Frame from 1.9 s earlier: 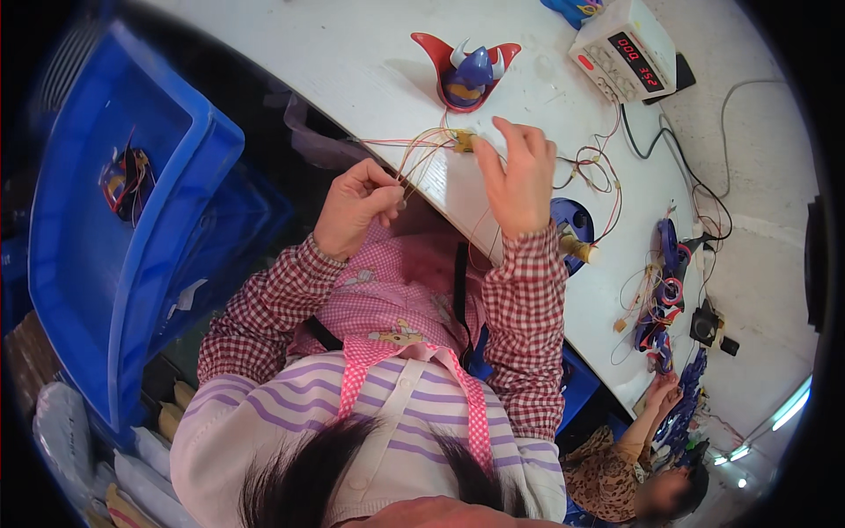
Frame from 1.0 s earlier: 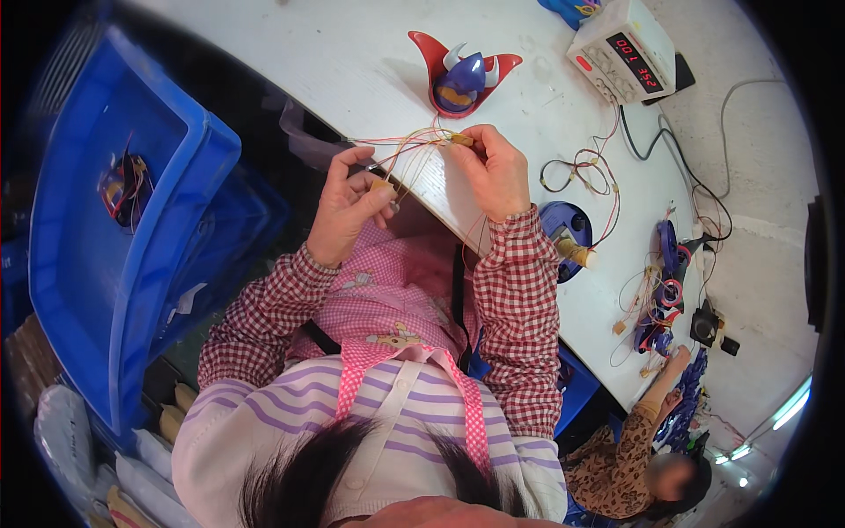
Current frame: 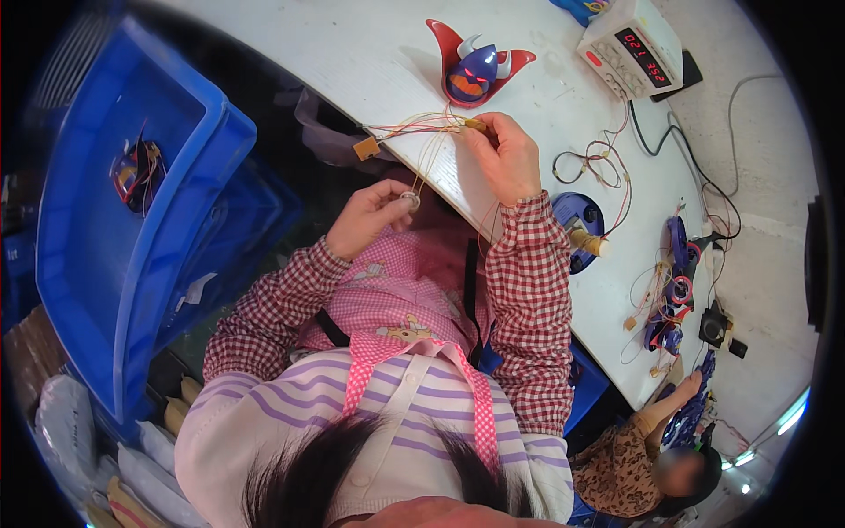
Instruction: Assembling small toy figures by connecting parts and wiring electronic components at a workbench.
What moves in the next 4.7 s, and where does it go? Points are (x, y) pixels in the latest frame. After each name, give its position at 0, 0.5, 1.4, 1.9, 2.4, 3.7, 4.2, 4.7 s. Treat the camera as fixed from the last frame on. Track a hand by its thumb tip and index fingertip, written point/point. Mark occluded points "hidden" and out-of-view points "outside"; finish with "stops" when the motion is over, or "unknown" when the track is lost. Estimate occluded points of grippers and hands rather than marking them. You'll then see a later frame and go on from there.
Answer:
round purple toy base: (577, 230) (577, 230) (577, 230) (577, 230) (577, 230) (577, 230) (583, 230) (585, 250)
wire harness with small circuit boards: (466, 124) (466, 121) (466, 129) (468, 127) (474, 128) (484, 130) stops
tape-wrapped power test probe: (588, 242) (588, 242) (588, 242) (588, 242) (588, 242) (588, 242) (584, 254) (629, 229)
left hand: (405, 203)/(412, 198) (402, 205)/(410, 201) (390, 189)/(409, 193) (368, 136)/(362, 129) (394, 164)/(398, 159) (524, 269)/(570, 195) (544, 260)/(577, 188) (467, 94)/(415, 44)
right hand: (468, 133)/(476, 123) (468, 130)/(475, 113) (410, 216)/(418, 188) (469, 184)/(466, 155) (427, 194)/(432, 179) (562, 256)/(603, 244) (579, 241)/(598, 240) (644, 217)/(653, 220)

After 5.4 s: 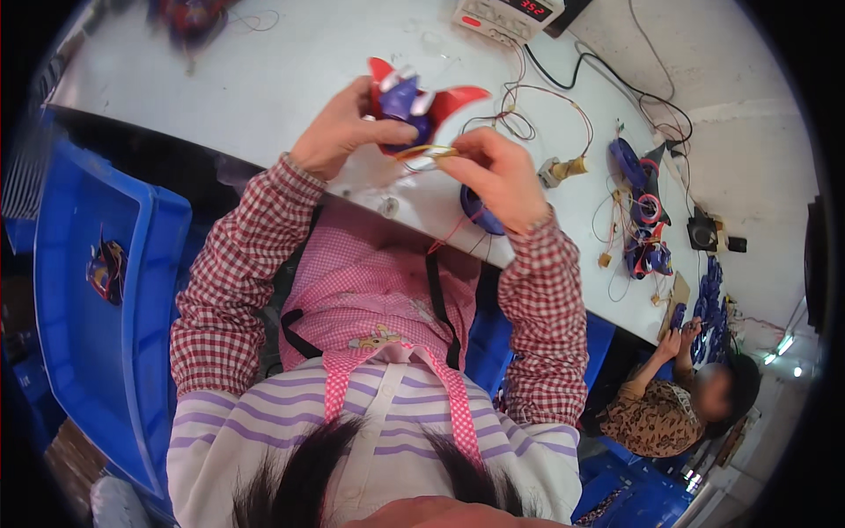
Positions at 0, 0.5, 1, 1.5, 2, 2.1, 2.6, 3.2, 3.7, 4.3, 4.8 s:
purple horned toy head with red collar: (407, 108) (502, 173) (235, 164) (42, 257) (73, 204) stops
round purple toy base: (483, 209) (500, 209) (293, 254) (61, 252) (90, 201) (88, 208) hidden hidden hidden hidden hidden
wire harness with small circuit boards: (436, 154) (462, 229) (286, 313) (75, 272) (103, 220) (101, 223) hidden hidden hidden hidden hidden
purple horned toy head with red collar: hidden hidden hidden hidden hidden hidden hidden (639, 252) (625, 249) (594, 296) (508, 225)
round purple toy base: hidden hidden hidden hidden hidden hidden hidden (632, 261) (609, 266) (583, 335) (650, 347)
wire harness with small circuit boards: hidden hidden hidden hidden hidden hidden hidden hidden hidden (617, 284) (551, 261)
left hand: (409, 130)/(400, 93) (499, 202)/(487, 154) (254, 212)/(202, 127) (53, 242)/(43, 235) (79, 209)/(67, 210) (73, 236)/(62, 239) (106, 225)/(111, 215) (431, 234)/(430, 226) (616, 288)/(603, 266) (594, 329)/(602, 285) (499, 242)/(522, 186)
right hand: (445, 164)/(454, 153) (520, 184)/(532, 171) (421, 189)/(417, 89) (380, 246)/(377, 237) (392, 261)/(393, 255) (392, 265)/(394, 258) (370, 293)/(375, 282) (658, 268)/(657, 263) (637, 246)/(634, 242) (603, 335)/(610, 314) (656, 346)/(660, 332)

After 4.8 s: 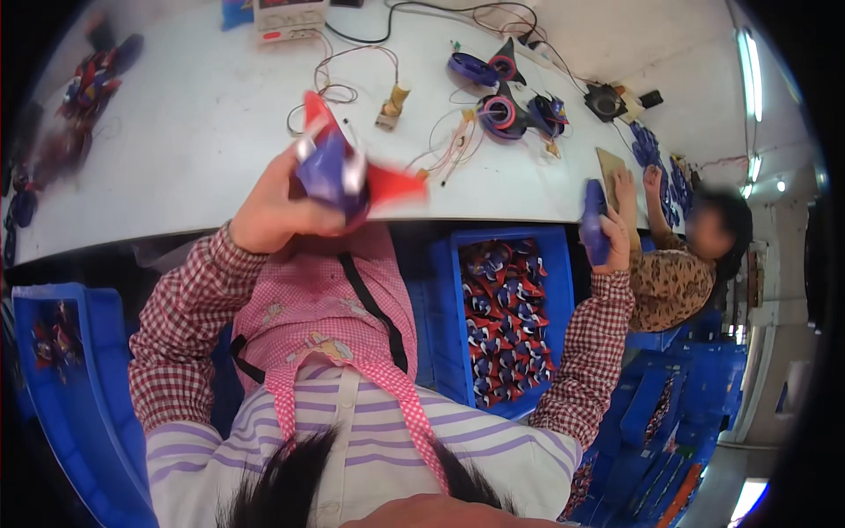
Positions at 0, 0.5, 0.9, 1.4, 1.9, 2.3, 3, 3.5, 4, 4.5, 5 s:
tape-wrapped power test probe: (392, 107) (392, 107) (392, 107) (392, 107) (396, 91) (338, 142) (329, 155) stops
purple horned toy head with red collar: (337, 174) (158, 226) (169, 156) (190, 126) (186, 136) stops
round purple toy base: (594, 222) (469, 184) (331, 170) (335, 152) (340, 158) (332, 161) (320, 163) stops
wire harness with small circuit boards: (413, 187) (263, 214) (200, 201) (203, 194) (203, 194) (203, 194) (203, 194) (203, 194) (205, 195) (205, 183) (212, 175)
left hand: (320, 189)/(329, 134) (178, 220)/(165, 181) (185, 174)/(166, 151) (192, 139)/(165, 139) (314, 144)/(302, 136) (303, 151)/(298, 143) (288, 151)/(282, 138) (231, 282)/(184, 261) (225, 267)/(219, 258) (216, 267)/(218, 258) (230, 259)/(218, 249)
right hand: (600, 217)/(596, 203) (489, 183)/(477, 158) (350, 147)/(341, 131) (361, 139)/(364, 112) (391, 83)/(393, 88) (334, 153)/(341, 131) (324, 163)/(330, 142) (224, 210)/(204, 181) (224, 192)/(215, 188) (228, 179)/(217, 171) (239, 260)/(231, 239)

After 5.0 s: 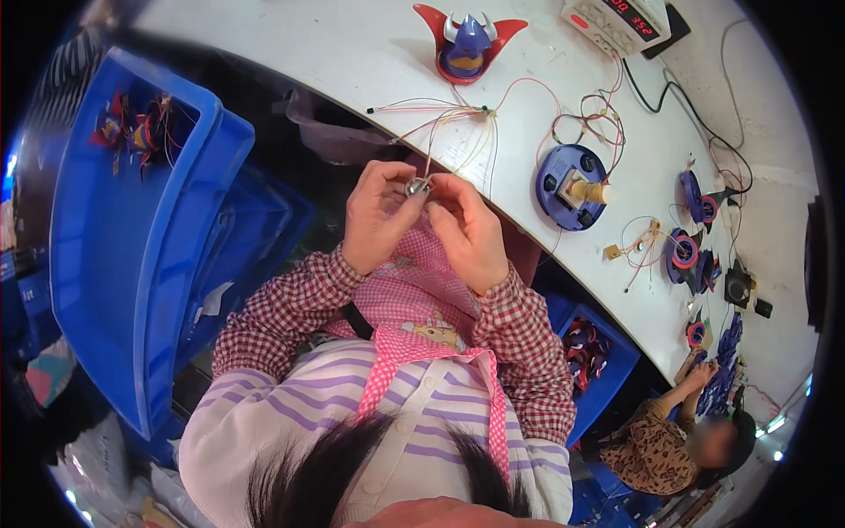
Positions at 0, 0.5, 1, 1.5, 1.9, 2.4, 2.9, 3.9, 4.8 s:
wire harness with small circuit boards: (481, 112) (490, 111) (490, 111) (490, 118) (433, 170) (416, 171) (489, 115) stops
left hand: (418, 195)/(413, 176) (396, 171)/(406, 175) (414, 188)/(419, 188) (489, 133)/(487, 95) (478, 115)/(474, 109) (467, 116)/(473, 110) (471, 106)/(475, 81) (400, 172)/(425, 178) (408, 175)/(414, 176)
right hand: (434, 208)/(436, 179) (427, 199)/(439, 177) (437, 192)/(443, 176) (427, 204)/(436, 193) (414, 195)/(426, 184) (415, 186)/(424, 175) (420, 184)/(429, 173) (437, 218)/(436, 197) (482, 156)/(488, 126)

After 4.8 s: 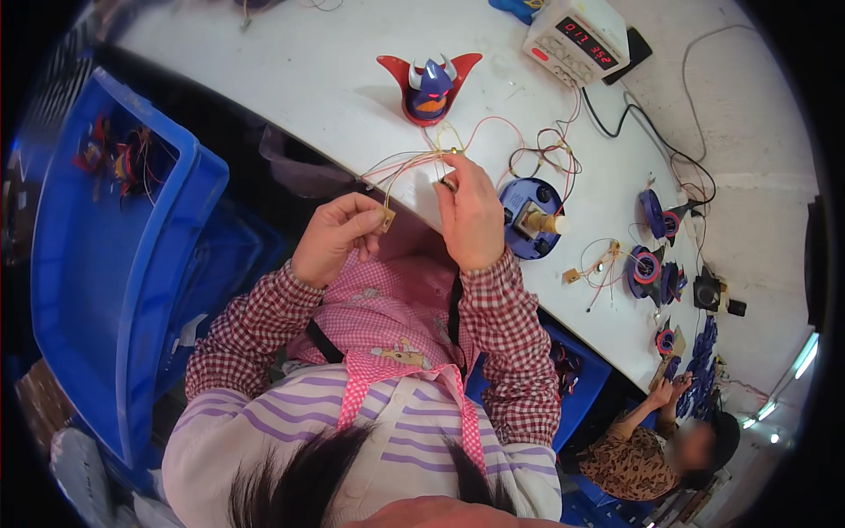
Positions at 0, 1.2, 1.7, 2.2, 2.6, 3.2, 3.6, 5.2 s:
tape-wrapped power test probe: (541, 222) (541, 222) (541, 222) (541, 222) (534, 230) (587, 196) stops
wire harness with small circuit boards: (446, 156) (452, 148) (453, 148) (440, 160) (440, 160) (440, 160) (427, 158) (135, 125)
left hand: (372, 212)/(378, 213) (394, 209)/(400, 199) (394, 207)/(400, 197) (479, 257)/(502, 179) (505, 252)/(531, 176) (428, 112)/(389, 77) (446, 103)/(408, 76) unknown
right hand: (441, 192)/(447, 164) (416, 226)/(421, 218) (417, 223)/(423, 217) (527, 250)/(565, 229) (518, 223)/(534, 211) (596, 186)/(603, 187) (428, 168)/(438, 155) (553, 143)/(598, 82)

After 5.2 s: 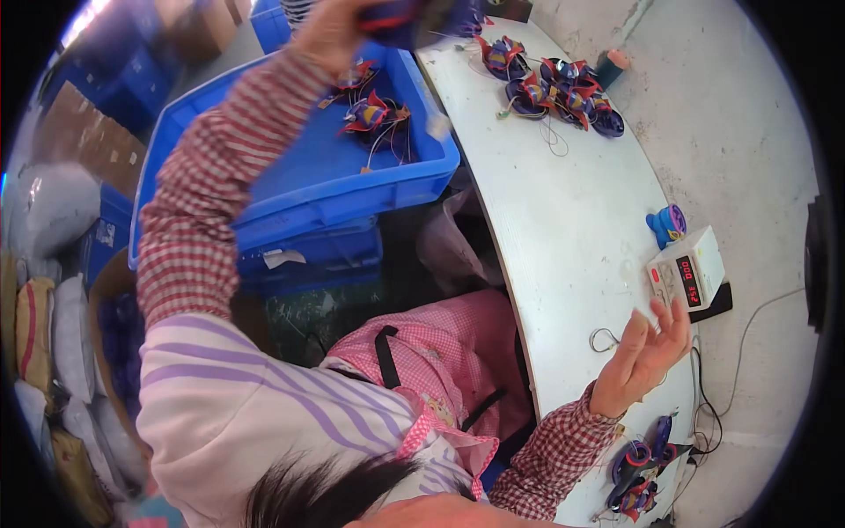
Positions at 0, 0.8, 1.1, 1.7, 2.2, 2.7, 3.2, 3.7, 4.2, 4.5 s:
purple horned toy head with red collar: (396, 16) (345, 102) (376, 126) hidden hidden hidden hidden hidden (380, 123) (380, 123)
round purple toy base: (433, 22) (345, 147) hidden hidden hidden hidden hidden hidden hidden hidden
wire harness with small circuit boards: (433, 116) (356, 154) hidden hidden hidden hidden hidden hidden hidden hidden
purple horned toy head with red collar: (636, 457) (636, 457) (636, 457) (636, 457) (629, 464) (657, 451) (667, 447) (650, 370) (587, 243) (581, 236)
round purple toy base: (626, 467) (626, 467) (626, 467) (626, 467) (622, 470) (628, 470) (617, 523) (610, 510) (577, 369) (584, 363)
left hand: (370, 1)/outside (319, 132)/(337, 109) (342, 147)/(355, 131) (518, 284)/(532, 278) (611, 458)/(643, 452) (645, 456)/(663, 436) (661, 462)/(665, 445) (621, 394)/(665, 355) (576, 258)/(581, 243) (571, 246)/(576, 231)
right hand: (641, 315)/(677, 296) (545, 321)/(565, 302) (533, 343)/(560, 330) (612, 484)/(617, 482) (617, 471)/(611, 465) (616, 480)/(611, 480) outside (593, 526)/(590, 523) (579, 388)/(572, 389) (590, 386)/(577, 394)

